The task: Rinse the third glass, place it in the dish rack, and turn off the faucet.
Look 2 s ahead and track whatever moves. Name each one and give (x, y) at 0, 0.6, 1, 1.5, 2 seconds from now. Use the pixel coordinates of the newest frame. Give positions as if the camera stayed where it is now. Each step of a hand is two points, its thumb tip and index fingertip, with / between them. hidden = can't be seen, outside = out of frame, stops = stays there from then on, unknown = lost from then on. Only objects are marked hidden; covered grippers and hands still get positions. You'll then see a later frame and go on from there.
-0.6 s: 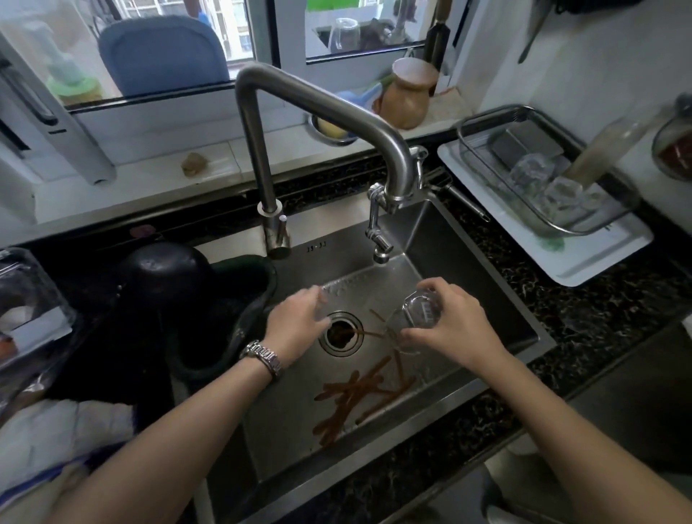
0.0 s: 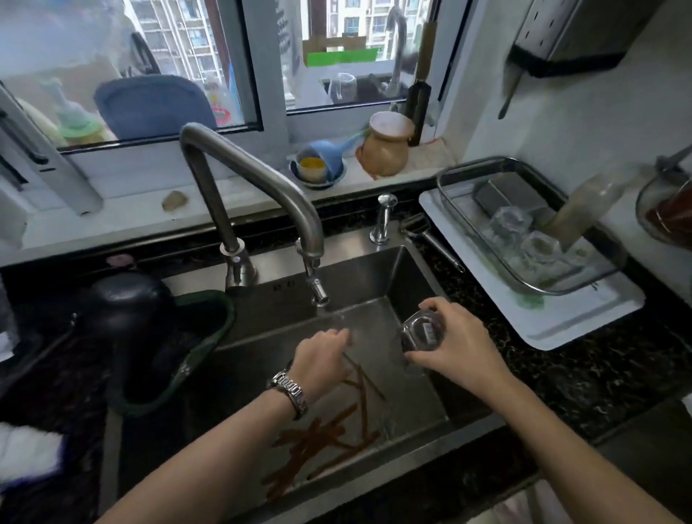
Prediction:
small clear drinking glass: (422, 332) (491, 255) (499, 178) (486, 179) (473, 195)
left hand: (352, 357)/(350, 339) (444, 271)/(429, 260) (446, 224)/(435, 213) (447, 207)/(439, 196) (443, 211)/(434, 200)
right hand: (405, 358)/(416, 311) (485, 269)/(482, 230) (486, 192)/(495, 159) (478, 189)/(481, 162) (469, 206)/(470, 181)

